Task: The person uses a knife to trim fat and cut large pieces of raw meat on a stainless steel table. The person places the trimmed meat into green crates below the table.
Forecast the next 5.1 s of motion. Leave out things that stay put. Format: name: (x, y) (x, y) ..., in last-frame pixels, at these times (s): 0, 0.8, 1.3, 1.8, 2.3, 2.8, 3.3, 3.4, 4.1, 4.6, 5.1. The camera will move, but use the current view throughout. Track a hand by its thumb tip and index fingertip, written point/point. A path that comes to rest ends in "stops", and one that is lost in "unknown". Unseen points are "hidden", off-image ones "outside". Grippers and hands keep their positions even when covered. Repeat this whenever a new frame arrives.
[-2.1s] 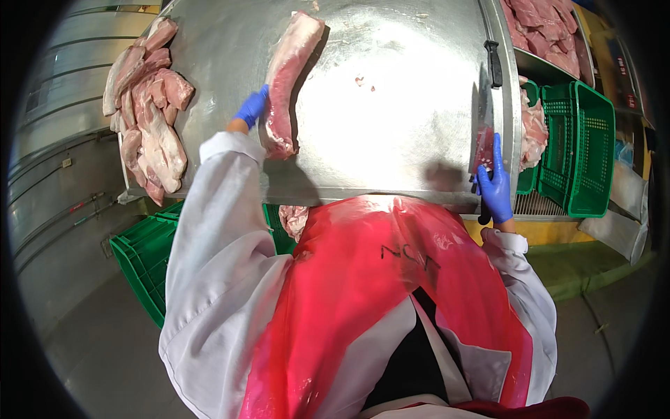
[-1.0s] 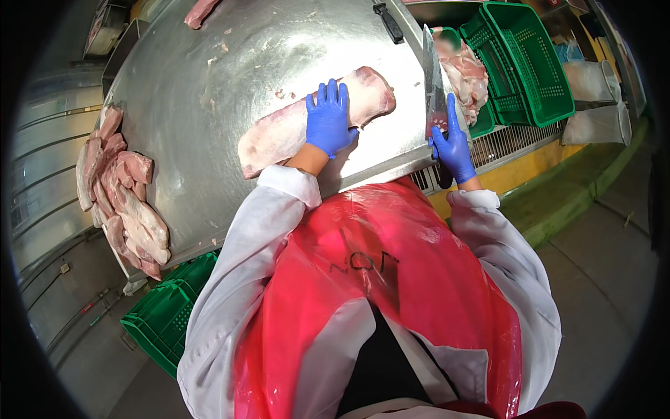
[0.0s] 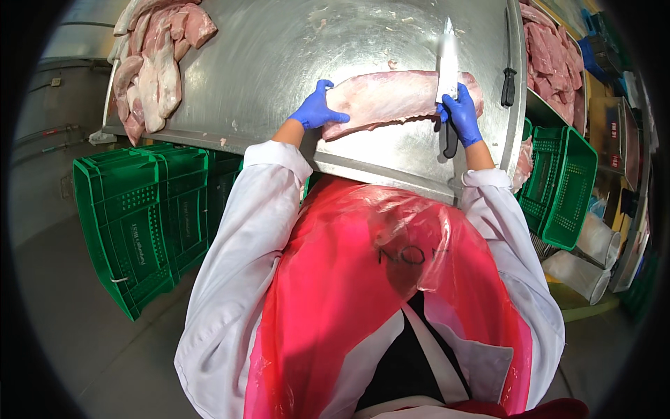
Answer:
large black-handled knife: (448, 86) (376, 144) (448, 90) (432, 90) (417, 128) (411, 132) (381, 78) (381, 78) (354, 101) (361, 111) (381, 107)
raw pork loin: (398, 97) (381, 92) (380, 94) (397, 93) (403, 96) (394, 91) (431, 80) stops
rounded pork chunk: hidden hidden hidden hidden hidden hidden (351, 95) (348, 95) (365, 85) (358, 79) (349, 65)
left hand: (349, 119)/(332, 87) (240, 56)/(212, 47) (345, 103)/(328, 82) (378, 108)/(364, 81) (376, 110)/(370, 84) (359, 100)/(350, 72) (342, 104)/(337, 96) (341, 102)/(334, 93) (341, 99)/(334, 93) (332, 103)/(328, 100) (321, 105)/(319, 99)
right hand: (442, 95)/(443, 88) (390, 159)/(381, 119) (443, 111)/(460, 77) (426, 103)/(443, 80) (424, 139)/(428, 132) (420, 154)/(424, 147) (378, 86)/(386, 77) (377, 83)/(387, 62) (362, 113)/(354, 80) (393, 132)/(363, 108) (406, 106)/(375, 98)

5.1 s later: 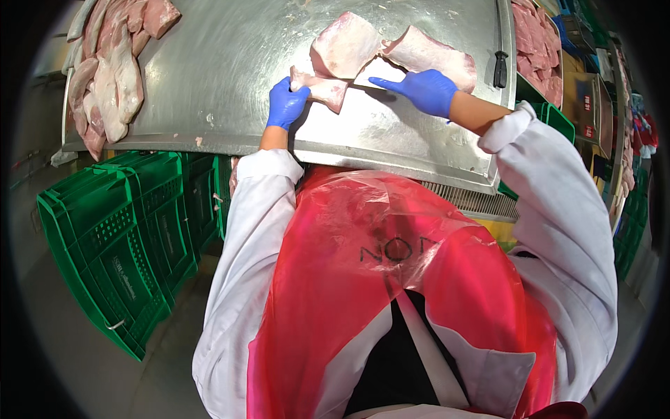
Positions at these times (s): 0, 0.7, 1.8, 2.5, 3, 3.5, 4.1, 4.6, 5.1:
large black-handled knife: (379, 90) (418, 95) (395, 107) (376, 88) (381, 105) (329, 103) (438, 121) (445, 111) (384, 52)
rounded pork chunk: (345, 46) (345, 46) (327, 62) (331, 71) (326, 66) (322, 62) (337, 63) (329, 56) (323, 58)
fatty pork offcut: (319, 90) (249, 131) hidden (219, 123) stops
left hand: (307, 89)/(303, 83) (234, 136)/(230, 126) (325, 56)/(304, 30) (337, 82)/(329, 50) (331, 68)/(319, 40) (308, 128)/(303, 88) (330, 88)/(349, 60) (323, 69)/(316, 40) (300, 51)/(288, 26)
right hand: (405, 89)/(372, 81) (444, 112)/(420, 90) (402, 131)/(404, 95) (391, 108)/(382, 74) (395, 129)/(392, 93) (363, 127)/(341, 101) (455, 147)/(457, 118) (450, 147)/(452, 138) (404, 84)/(396, 41)

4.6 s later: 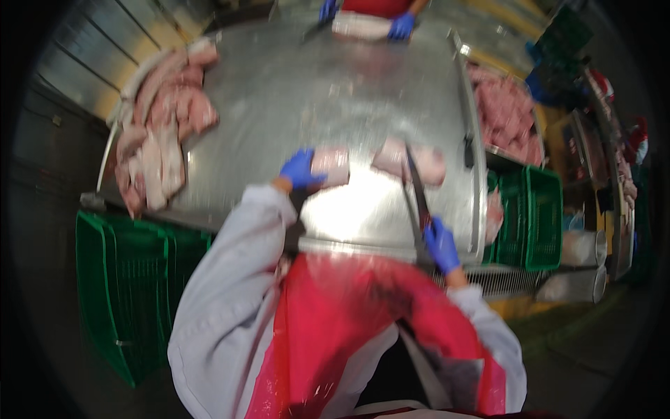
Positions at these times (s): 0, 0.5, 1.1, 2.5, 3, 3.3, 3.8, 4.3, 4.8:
large black-handled knife: (420, 199) (365, 160) (336, 147) (342, 175) (340, 158) (341, 169) (362, 181) (392, 172) (405, 196)
left hand: (324, 178)/(318, 154) (306, 163)/(296, 144) (329, 179)/(325, 157) (324, 169)/(303, 159) (323, 172)/(307, 157) (324, 172)/(306, 159) (318, 174)/(309, 155) (306, 171)/(293, 150) (325, 176)/(307, 150)
right hand: (428, 227)/(429, 220) (383, 184)/(373, 150) (351, 168)/(342, 142) (346, 200)/(347, 171) (350, 187)/(349, 156) (350, 196)/(349, 166) (372, 203)/(369, 173) (396, 201)/(401, 169) (414, 219)/(422, 192)

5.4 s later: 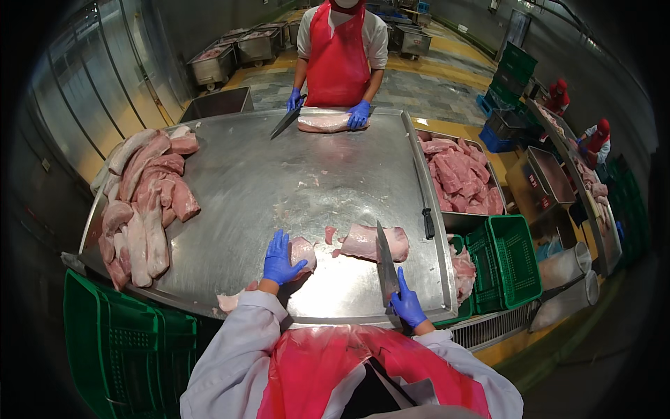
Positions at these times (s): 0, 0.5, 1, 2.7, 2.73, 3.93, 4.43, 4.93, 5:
large black-handled knife: (387, 274) (387, 271) (387, 276) (315, 239) (315, 238) (311, 246) (399, 247) (389, 227) (388, 227)
left hand: (306, 263)/(286, 236) (307, 258)/(281, 235) (295, 271)/(274, 243) (305, 262)/(292, 244) (304, 262)/(292, 243) (288, 269)/(289, 251) (341, 242)/(340, 219) (366, 255)/(362, 231) (367, 255)/(363, 232)
right hand: (394, 296)/(402, 269) (394, 295)/(402, 268) (392, 296)/(398, 270) (326, 269)/(323, 246) (326, 270)/(324, 247) (328, 273)/(319, 250) (401, 257)/(401, 236) (404, 241)/(400, 235) (404, 241)/(400, 234)

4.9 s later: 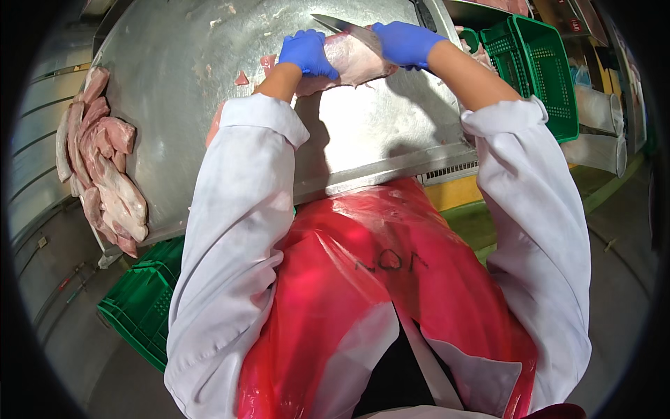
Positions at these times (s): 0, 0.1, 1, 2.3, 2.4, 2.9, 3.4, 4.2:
large black-handled knife: (356, 29) (354, 29) (378, 61) (362, 104) (364, 99) (386, 83) (365, 53) (355, 54)
raw pork loin: (348, 59) (350, 60) (347, 59) (321, 54) (310, 55) (311, 62) (330, 70) (330, 66)
left hand: (334, 76)/(321, 43) (336, 75)/(321, 44) (342, 71)/(315, 47) (314, 50)/(293, 34) (295, 37)/(275, 23) (320, 72)/(290, 61) (321, 90)/(312, 50) (335, 81)/(308, 56)
right hand: (387, 47)/(379, 36) (386, 46)/(378, 35) (390, 83)/(395, 75) (371, 123)/(374, 121) (378, 123)/(380, 118) (405, 104)/(405, 102) (383, 67)/(384, 59) (383, 77)/(383, 71)

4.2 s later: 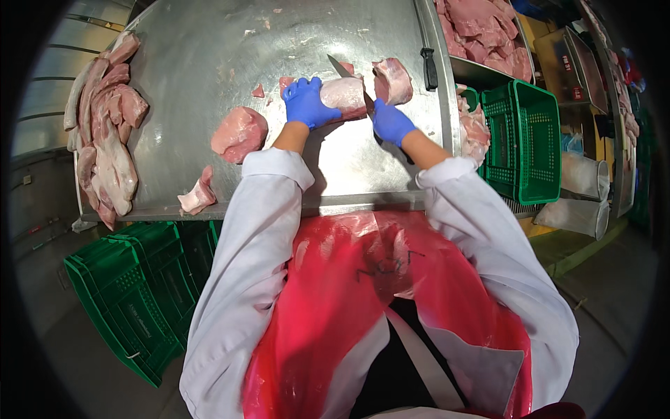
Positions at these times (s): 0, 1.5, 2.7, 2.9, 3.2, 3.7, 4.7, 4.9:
large black-handled knife: (362, 94) (367, 109) (353, 110) (361, 128) (388, 137) (415, 140) (422, 128) (426, 125)
raw pork loin: (338, 100) (322, 100) (323, 102) (320, 104) (313, 107) (317, 100) (307, 135) (290, 155)
left hand: (338, 115)/(321, 87) (326, 109)/(321, 89) (328, 108)/(323, 90) (316, 102)/(311, 85) (238, 93)/(226, 84) (321, 104)/(301, 84) (317, 132)/(290, 106) (277, 151)/(272, 137)
right hand: (382, 119)/(383, 115) (384, 137)/(386, 130) (364, 126)/(365, 117) (374, 146)/(376, 139) (396, 162)/(400, 161) (418, 165)/(418, 154) (425, 146)/(433, 143) (416, 144)/(426, 122)

